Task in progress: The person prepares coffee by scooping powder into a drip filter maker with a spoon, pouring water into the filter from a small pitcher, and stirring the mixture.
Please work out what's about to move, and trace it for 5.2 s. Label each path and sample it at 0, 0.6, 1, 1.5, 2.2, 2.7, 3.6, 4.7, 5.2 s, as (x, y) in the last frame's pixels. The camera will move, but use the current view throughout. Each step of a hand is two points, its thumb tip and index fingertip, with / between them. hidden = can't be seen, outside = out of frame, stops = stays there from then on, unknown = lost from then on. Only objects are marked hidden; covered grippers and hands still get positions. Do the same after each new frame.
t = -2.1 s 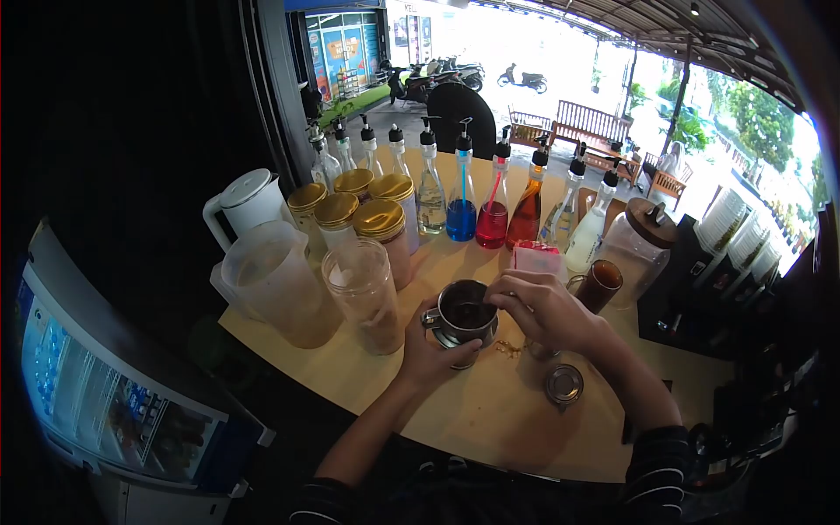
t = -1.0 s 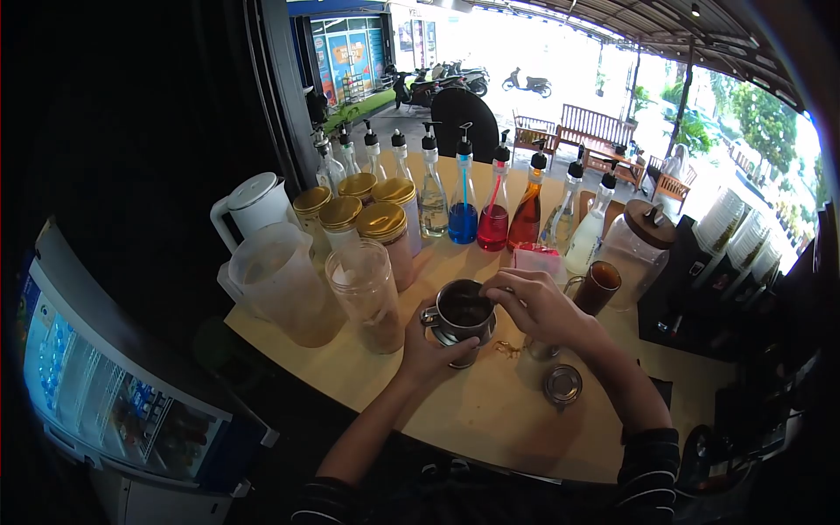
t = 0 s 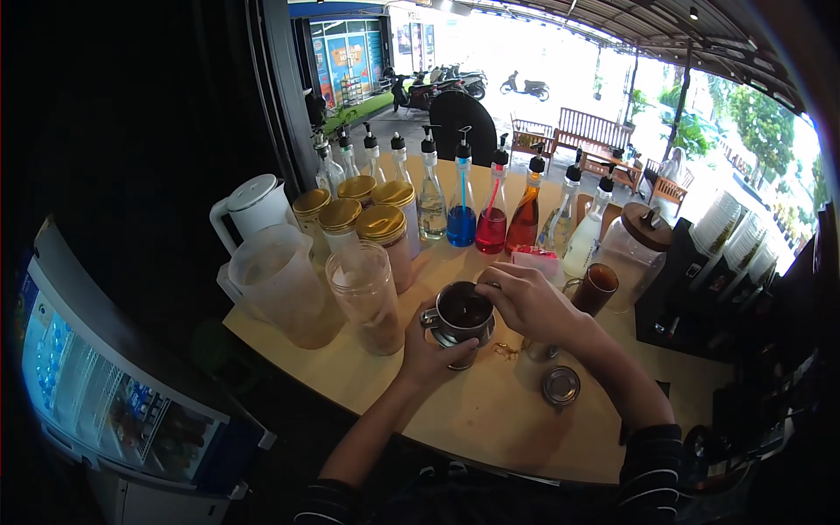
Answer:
metal spoon: (480, 289) (473, 290) (472, 288) (486, 282) (486, 295) (487, 289) (498, 298) (487, 293) (487, 305)
left hand: (478, 342)/(451, 297) (478, 343)/(450, 297) (477, 343)/(450, 297) (478, 342)/(449, 298) (468, 346)/(448, 298) (461, 353)/(459, 297) (457, 350)/(417, 310) (488, 338)/(450, 290) (492, 336)/(459, 290)
right hand: (482, 294)/(482, 289) (470, 297)/(469, 291) (469, 293)/(469, 288) (486, 286)/(484, 286) (502, 289)/(496, 290) (496, 287)/(493, 286) (497, 301)/(495, 296) (497, 294)/(491, 292) (499, 306)/(492, 300)

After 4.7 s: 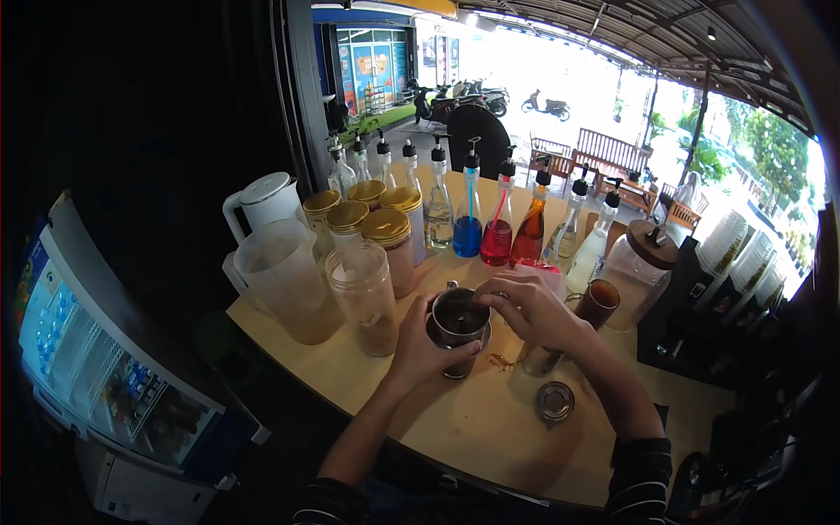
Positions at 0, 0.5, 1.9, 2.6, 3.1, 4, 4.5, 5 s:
metal spoon: (479, 297) (479, 309) (480, 323) (489, 313) (482, 316) (484, 327) (494, 326) (487, 319)
left hand: (479, 344)/(445, 293) (483, 343)/(454, 295) (466, 348)/(462, 277) (465, 345)/(465, 275) (467, 341)/(464, 275) (476, 348)/(467, 281) (470, 347)/(466, 282) (471, 343)/(455, 278)
right hand: (488, 298)/(483, 297) (490, 311)/(484, 305) (497, 340)/(490, 326) (500, 319)/(493, 310) (509, 337)/(491, 318) (501, 338)/(498, 326) (503, 333)/(501, 321) (504, 316)/(499, 311)

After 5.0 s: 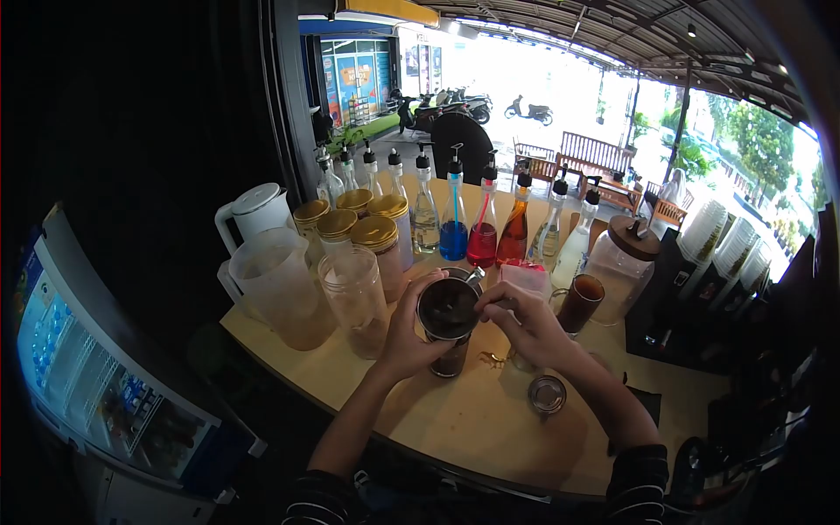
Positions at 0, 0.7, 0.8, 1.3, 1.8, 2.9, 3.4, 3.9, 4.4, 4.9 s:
metal spoon: (474, 312) (481, 310) (487, 302) (475, 308) (474, 297) (477, 286) (479, 283) (462, 315) stops
right hand: (490, 308)/(485, 304) (490, 306)/(488, 304) (489, 306)/(488, 304) (488, 301)/(485, 296) (484, 294)/(481, 289) (483, 285)/(478, 288) (490, 285)/(490, 276) (484, 338)/(470, 314) stops

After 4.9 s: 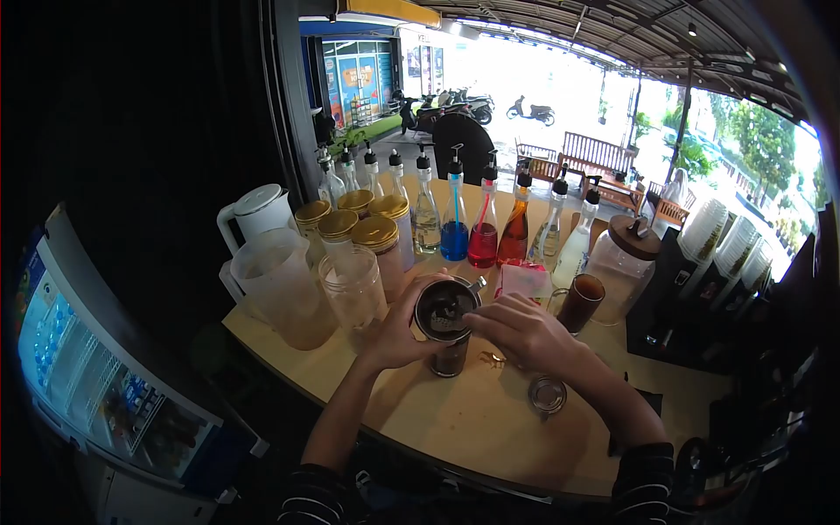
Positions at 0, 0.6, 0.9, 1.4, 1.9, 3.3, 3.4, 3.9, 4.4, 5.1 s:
metal spoon: (462, 316) (467, 313) (462, 319) (462, 319) (461, 324) (469, 314) (477, 304) (469, 300) (460, 302) (436, 294)
left hand: (455, 343)/(447, 279) (464, 333)/(449, 278) (467, 334)/(449, 276) (469, 332)/(444, 274) (468, 335)/(448, 276) (457, 340)/(441, 280) (460, 341)/(440, 282) (465, 342)/(435, 284) (457, 319)/(437, 276) (437, 290)/(434, 288)
right hand: (485, 340)/(469, 319) (487, 335)/(473, 312) (486, 339)/(472, 316) (483, 343)/(471, 322) (484, 347)/(470, 328) (484, 314)/(478, 310) (489, 307)/(485, 303) (483, 292)/(486, 291) (475, 292)/(479, 289) (565, 343)/(566, 338)

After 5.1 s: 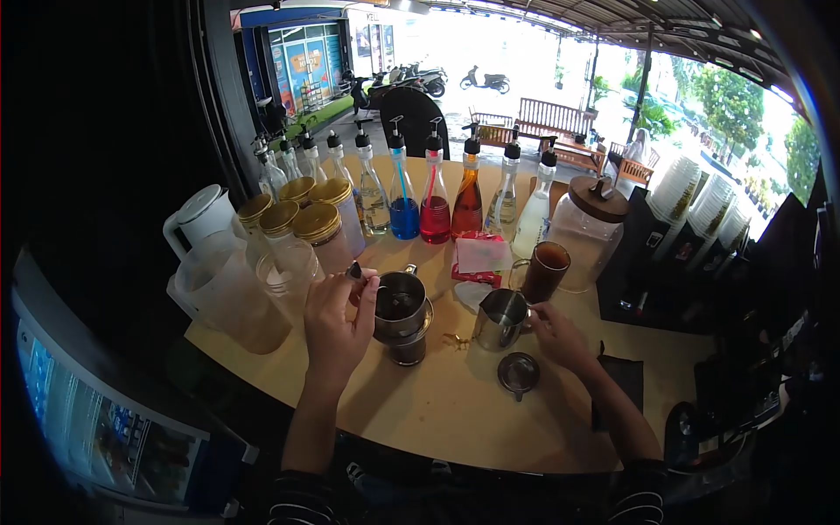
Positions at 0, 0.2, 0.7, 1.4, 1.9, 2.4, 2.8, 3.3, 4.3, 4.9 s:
metal spoon: (374, 285) (366, 284) (353, 287) (348, 281) (350, 279) (354, 279) (353, 279) (338, 278) (337, 283) (350, 285)
small steel pitcher: (500, 320) (499, 320) (483, 280) (427, 243) (423, 243) (424, 243) (424, 246) (417, 248) (431, 241) (436, 254)
left hand: (376, 281)/(372, 278) (366, 279)/(362, 275) (352, 280)/(347, 277) (345, 273)/(343, 268) (353, 275)/(348, 268) (352, 273)/(350, 267) (351, 272)/(349, 267) (340, 272)/(335, 267) (337, 278)/(332, 273) (348, 283)/(345, 276)
right hand: (532, 319)/(533, 312) (527, 320)/(528, 321) (518, 258)/(517, 264) (442, 221)/(458, 218) (434, 221)/(445, 215) (433, 224)/(448, 219) (435, 228)/(451, 221) (428, 230)/(439, 222) (442, 220)/(461, 216) (451, 235)/(473, 228)

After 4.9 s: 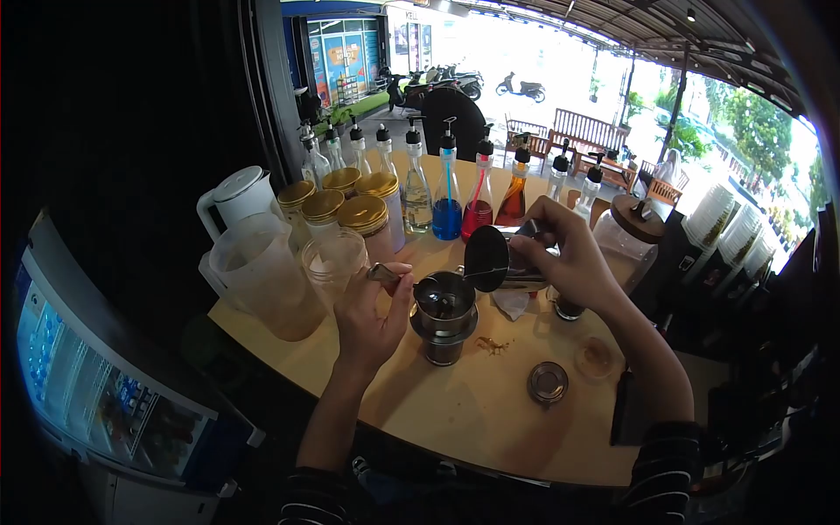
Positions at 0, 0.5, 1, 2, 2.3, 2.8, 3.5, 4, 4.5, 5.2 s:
steel drip coffee filter: (444, 306) (444, 306) (444, 306) (444, 306) (443, 302) (449, 295) (449, 293) (443, 292) (440, 293) (440, 280)
metal spoon: (407, 281) (408, 284) (418, 284) (459, 307) (470, 312) (475, 310) (476, 292) (474, 284) (453, 291) (541, 287)
small steel pitcher: (503, 259) (502, 257) (546, 322) (548, 366) stops
left hand: (406, 278)/(404, 271) (408, 282)/(406, 275) (418, 285)/(413, 278) (462, 319)/(454, 296) (468, 331)/(430, 282) (470, 324)/(439, 269) (457, 323)/(442, 259) (450, 322)/(440, 261) (449, 323)/(439, 263) (452, 310)/(429, 249)
right hand: (513, 241)/(533, 236) (513, 237)/(531, 235) (562, 302)/(572, 304) (473, 312)/(467, 294) (472, 321)/(464, 306) (486, 314)/(481, 303) (489, 299)/(479, 296) (483, 290)/(475, 287) (467, 293)/(457, 290) (569, 280)/(560, 278)

